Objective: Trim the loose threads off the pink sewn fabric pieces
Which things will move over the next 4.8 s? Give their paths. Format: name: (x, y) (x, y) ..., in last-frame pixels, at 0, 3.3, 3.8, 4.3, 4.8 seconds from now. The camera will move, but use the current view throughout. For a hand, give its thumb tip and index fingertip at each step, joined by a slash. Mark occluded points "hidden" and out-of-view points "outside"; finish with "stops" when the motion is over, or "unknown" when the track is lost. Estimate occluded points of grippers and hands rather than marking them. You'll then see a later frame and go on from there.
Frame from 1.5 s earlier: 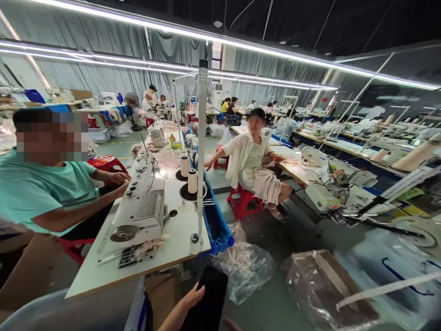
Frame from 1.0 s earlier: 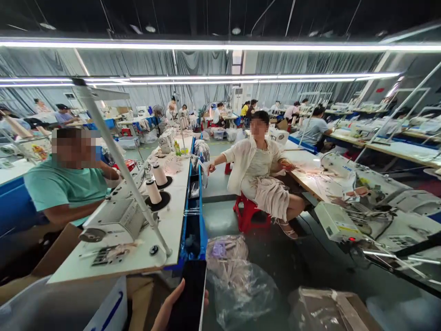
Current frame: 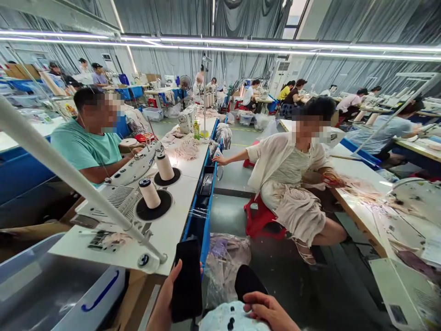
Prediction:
black smartphone: (187, 279) (243, 124) (235, 120) (218, 133) (202, 146)
black thread snips: hidden hidden hidden (222, 129) (207, 137)
left hand: (186, 260)/(199, 263) (240, 124)/(243, 127) (232, 120)/(234, 123) (214, 133)/(215, 134) (199, 145)/(197, 149)

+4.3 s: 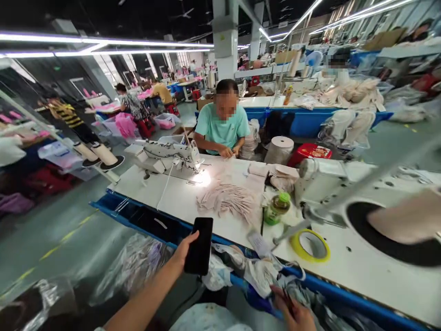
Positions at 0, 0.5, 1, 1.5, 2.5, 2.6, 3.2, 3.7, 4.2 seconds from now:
black smartphone: (199, 246) (184, 202) stops
black thread snips: (288, 302) (239, 223) (230, 220) (231, 230) (233, 224) (233, 226) (221, 230) (218, 227) (214, 224)
pink sewn fabric piece: hidden hidden (223, 222) (223, 225) (217, 228) (216, 230) (211, 233) (208, 233) (207, 232)
left hand: (202, 232)/(207, 238) (187, 196)/(188, 197) (188, 196)/(187, 193) (159, 230)/(160, 236) (213, 227)/(217, 229) stops
right hand: (268, 283)/(265, 278) (237, 222)/(237, 219) (227, 216)/(228, 218) (227, 228)/(229, 230) (226, 223)/(227, 227) (223, 224)/(225, 229) (221, 223)/(221, 237) (217, 222)/(218, 236) (213, 220)/(220, 233)

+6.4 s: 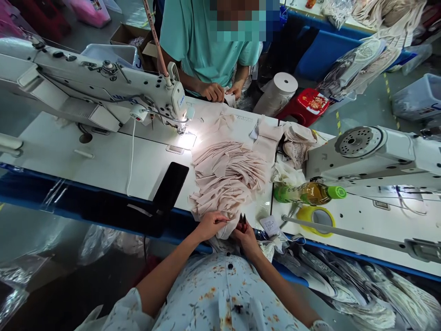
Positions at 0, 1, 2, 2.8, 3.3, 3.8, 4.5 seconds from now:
black thread snips: (243, 222) (243, 229) (233, 221) (229, 222) stops
left hand: (229, 224)/(232, 222) (226, 221)/(227, 218) (225, 223)/(227, 222) (224, 227)/(227, 222) (224, 226)/(226, 225) (224, 228)/(223, 229) (225, 228)/(219, 226)
right hand: (231, 228)/(233, 218) (237, 235)/(235, 236) (238, 217)/(234, 227) (230, 219)/(232, 231) (228, 219)/(236, 232) (230, 222)/(235, 235) (229, 221)/(231, 234)

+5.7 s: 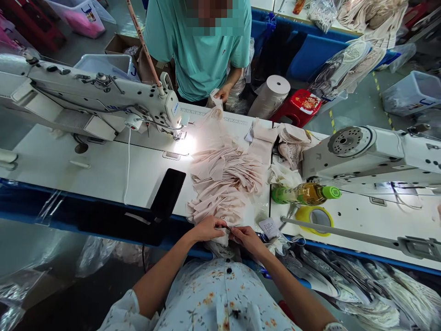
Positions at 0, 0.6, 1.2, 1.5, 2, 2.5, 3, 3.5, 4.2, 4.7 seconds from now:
black thread snips: (229, 229) (229, 229) (228, 227) (242, 223) (239, 218) (235, 221) (233, 218) (238, 225) (231, 230) (227, 230)
pink sewn fabric piece: (223, 236) (223, 237) (223, 237) (221, 237) (217, 229) (219, 239) (227, 235) (228, 235) (227, 236) (226, 238)
left hand: (224, 236)/(224, 234) (225, 235)/(223, 233) (226, 235)/(226, 234) (223, 239)/(228, 234) (212, 227)/(220, 228) (216, 238)/(224, 236) (226, 232)/(232, 234) (222, 235)/(229, 235) stops
right hand: (232, 228)/(230, 240) (231, 228)/(229, 240) (227, 226)/(228, 237) (240, 224)/(236, 230) (237, 225)/(240, 228) (232, 223)/(229, 215) (232, 223)/(232, 222) (230, 233)/(233, 231) (229, 227)/(235, 242) (227, 227)/(235, 241)

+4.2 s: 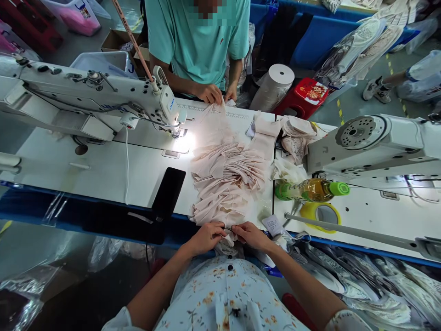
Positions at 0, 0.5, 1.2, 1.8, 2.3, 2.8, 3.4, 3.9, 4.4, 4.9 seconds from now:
black thread snips: (232, 229) (228, 228) (225, 229) (225, 229) (241, 223) (238, 215) (239, 217) (241, 222) (240, 226) (234, 224)
left hand: (222, 237)/(228, 240) (223, 236)/(227, 239) (224, 237)/(226, 241) (224, 238)/(225, 241) (219, 238)/(225, 244) (213, 241)/(219, 248) (229, 225)/(232, 223) (230, 225)/(231, 224) (228, 229)/(230, 229) (227, 228)/(229, 230)
right hand: (231, 226)/(237, 241) (228, 226)/(237, 239) (226, 229)/(232, 240) (225, 228)/(233, 239) (236, 225)/(238, 231) (236, 218)/(236, 219) (235, 222)/(236, 223) (234, 226)/(234, 227) (240, 224)/(248, 239) (234, 221)/(242, 236)

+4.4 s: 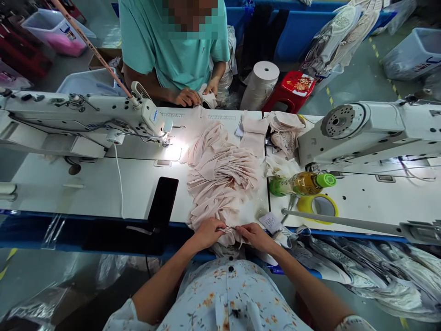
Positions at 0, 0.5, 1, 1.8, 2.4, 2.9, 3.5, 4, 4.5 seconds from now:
black thread snips: (236, 229) (231, 227) (226, 226) (225, 228) (227, 229) (226, 229) (225, 229) (225, 229) (239, 211)
left hand: (225, 232)/(228, 232) (225, 232)/(227, 233) (224, 231)/(225, 234) (223, 233)/(223, 236) (221, 234)/(224, 236) (221, 234)/(220, 239) (223, 234)/(221, 238) (224, 236)/(223, 239) (217, 244)/(222, 250)
right hand: (236, 226)/(246, 241) (230, 224)/(240, 238) (227, 223)/(235, 235) (226, 227)/(237, 235) (227, 227)/(234, 236) (225, 228)/(234, 236) (226, 228)/(230, 238) (226, 228)/(231, 238) (234, 214)/(238, 213)

